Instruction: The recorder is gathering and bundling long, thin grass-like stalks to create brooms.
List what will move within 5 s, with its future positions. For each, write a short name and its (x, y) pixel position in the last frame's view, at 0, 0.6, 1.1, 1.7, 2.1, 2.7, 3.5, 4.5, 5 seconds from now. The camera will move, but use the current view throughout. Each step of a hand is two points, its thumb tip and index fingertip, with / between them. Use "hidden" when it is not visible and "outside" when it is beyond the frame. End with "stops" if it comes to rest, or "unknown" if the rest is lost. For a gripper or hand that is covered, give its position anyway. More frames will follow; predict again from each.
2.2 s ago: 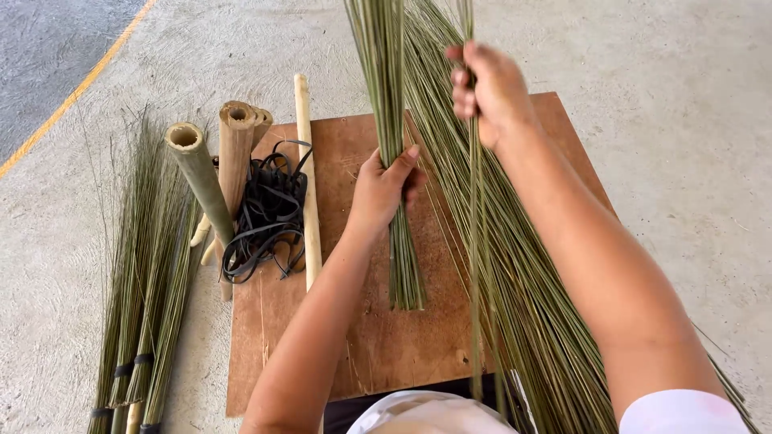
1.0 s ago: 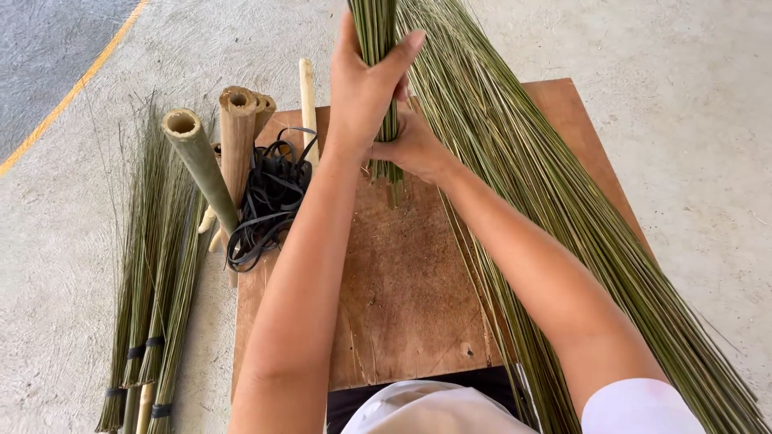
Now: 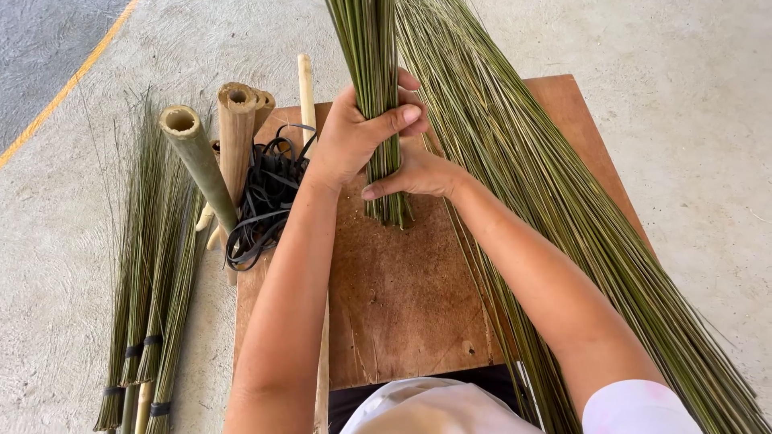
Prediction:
bundle of green grass stalks: (375, 87) (375, 92) (372, 114) (364, 123) (386, 125) (406, 127) (362, 63) (370, 85) (361, 93)
left hand: (415, 110)/(414, 84) (412, 125)/(402, 131) (401, 122)/(387, 137) (393, 138)/(379, 151) (416, 141)/(408, 151) (442, 147)/(446, 152) outside (400, 112)/(382, 67) (365, 83)/(386, 65)
right hand: (367, 201)/(357, 149) (369, 216)/(389, 135) (442, 188)/(456, 200) (463, 166)/(483, 174) (475, 116)/(471, 133) (431, 104)/(422, 125) (336, 144)/(345, 118) (353, 194)/(351, 147) (361, 216)/(345, 186)

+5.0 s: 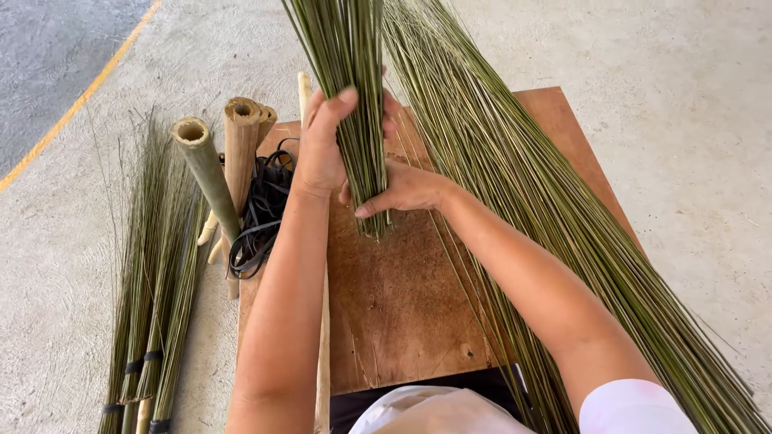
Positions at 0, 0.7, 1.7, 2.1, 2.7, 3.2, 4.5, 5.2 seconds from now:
bundle of green grass stalks: (356, 102) (354, 98) (363, 100) (358, 104) (285, 102) (345, 130) (179, 94) (366, 142)
left hand: (359, 92)/(379, 75) (397, 125)/(386, 109) (398, 122)/(391, 127) (397, 123)/(392, 128) (380, 172)/(381, 163) (370, 100)/(357, 78) (210, 62)/(60, 49) (392, 158)/(384, 167)
right hand: (358, 220)/(342, 193) (347, 204)/(343, 188) (346, 200)/(368, 133) (345, 194)/(374, 126) (338, 205)/(342, 150) (333, 207)/(335, 214) (391, 136)/(377, 129) (461, 152)/(481, 155)

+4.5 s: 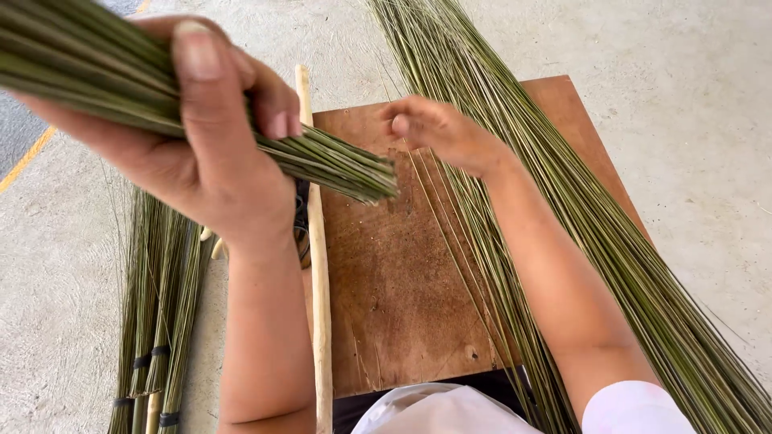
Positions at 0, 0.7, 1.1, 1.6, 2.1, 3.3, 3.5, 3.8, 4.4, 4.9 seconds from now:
bundle of green grass stalks: (157, 90) (365, 135) (375, 154) (416, 160) (368, 152) (367, 156) (365, 156) (369, 158) (353, 100) (321, 54)
left hand: (189, 54)/(20, 44) (392, 151)/(384, 160) (399, 159)/(395, 173) (435, 169)/(442, 178) (390, 156)/(390, 166) (390, 176)/(385, 176) (390, 174)/(390, 176) (394, 176)/(395, 172) (363, 47)/(354, 51) outside
right hand: (390, 129)/(375, 121) (463, 143)/(484, 146) (466, 105)/(455, 115) (417, 97)/(408, 95) (418, 191)/(437, 186) (411, 190)/(428, 197) (404, 195)/(420, 193) (399, 161)/(407, 173) (380, 176)/(361, 158) (356, 171)/(360, 172)

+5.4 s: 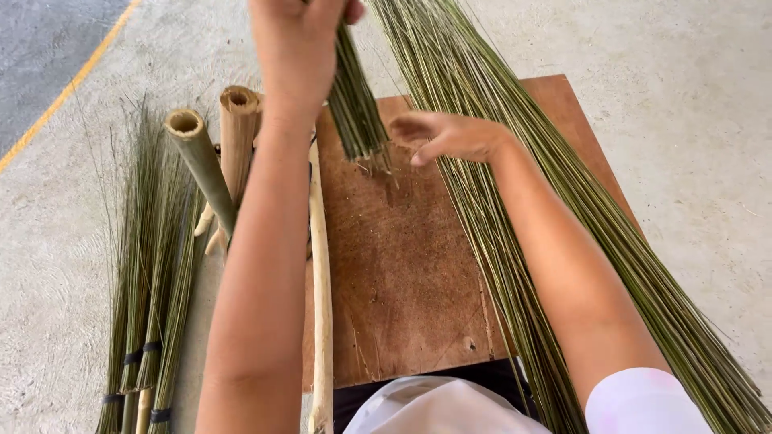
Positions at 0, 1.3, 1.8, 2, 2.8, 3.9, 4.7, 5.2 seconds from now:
bundle of green grass stalks: (344, 66) (363, 81) (366, 97) (376, 124) (403, 145) (358, 57) (366, 69) (369, 81)
left hand: outside (405, 91)/(382, 104) (408, 104)/(390, 116) (414, 139)/(396, 148) (434, 160)/(435, 160) outside (414, 78)/(372, 71) (412, 118)/(406, 106)
right hand: (406, 173)/(387, 125) (356, 160)/(364, 135) (473, 164)/(511, 171) (474, 172)/(502, 178) (451, 73)/(439, 80) (334, 136)/(349, 73) (339, 155)/(353, 100) (344, 176)/(368, 115)

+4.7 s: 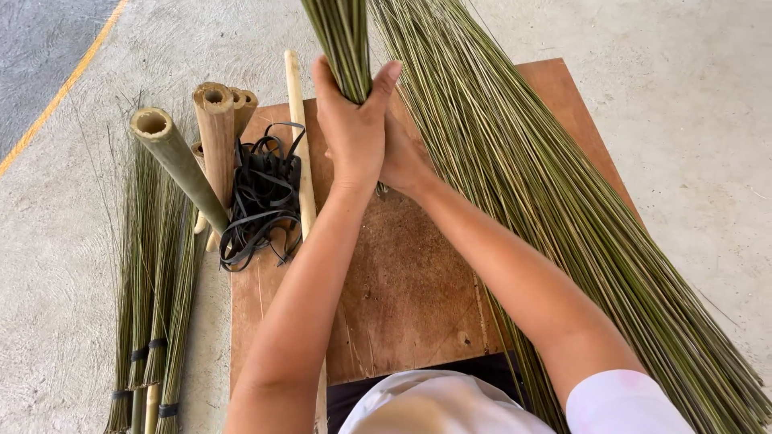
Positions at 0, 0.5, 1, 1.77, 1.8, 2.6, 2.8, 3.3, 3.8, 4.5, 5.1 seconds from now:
bundle of green grass stalks: (351, 66) (354, 78) (354, 85) (362, 90) (362, 92) (343, 97) (349, 106) (343, 92) (330, 91) (332, 110) (392, 116)
left hand: (399, 74)/(357, 69) (397, 115)/(391, 103) (392, 107)/(385, 105) (400, 109)/(382, 95) (402, 114)/(381, 91) (378, 148)/(377, 130) (396, 152)/(392, 150) (379, 111)/(376, 115) (372, 107)/(369, 109) (377, 122)/(373, 123) (427, 127)/(422, 134)
right hand: (329, 154)/(342, 98) (335, 175)/(358, 112) (340, 182)/(348, 171) (344, 174)/(352, 155) (344, 174)/(352, 155) (351, 206)/(349, 195) (373, 230)/(360, 223) (343, 177)/(344, 156) (388, 205)/(395, 158) (471, 85)/(465, 104) (428, 40)/(418, 54)

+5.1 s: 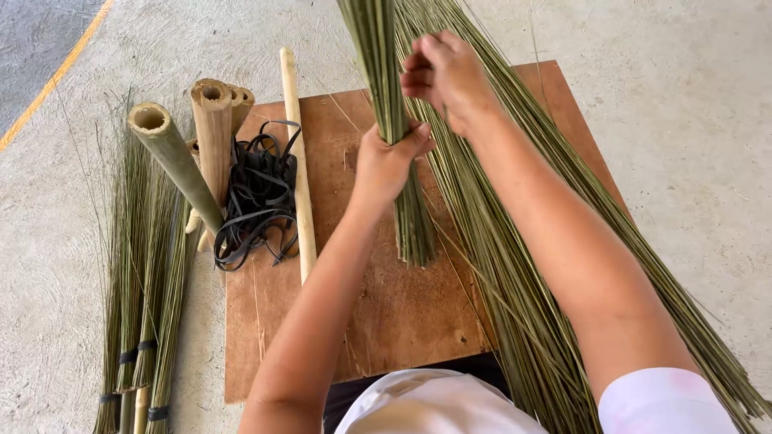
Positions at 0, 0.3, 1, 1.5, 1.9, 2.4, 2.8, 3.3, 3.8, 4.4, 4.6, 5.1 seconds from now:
bundle of green grass stalks: (390, 115) (393, 115) (347, 108) (357, 115) (373, 94) (349, 61) (338, 57) (366, 88) (353, 84) (356, 96) (362, 99) (349, 98)
left hand: (424, 126)/(419, 133) (428, 125)/(425, 121) (378, 112)/(376, 106) (390, 117)/(385, 126) (404, 83)/(401, 87) outside/(323, 14) unknown
right hand: (426, 39)/(415, 53) (402, 13)/(383, 17) (430, 223)/(451, 234) (416, 84)/(429, 91) (388, 7)/(393, 15) (315, 133)/(340, 50) (319, 121)/(314, 66) (366, 182)/(357, 161) (337, 177)/(368, 94) (338, 176)/(345, 141) (342, 189)/(342, 168) (355, 204)/(339, 184)

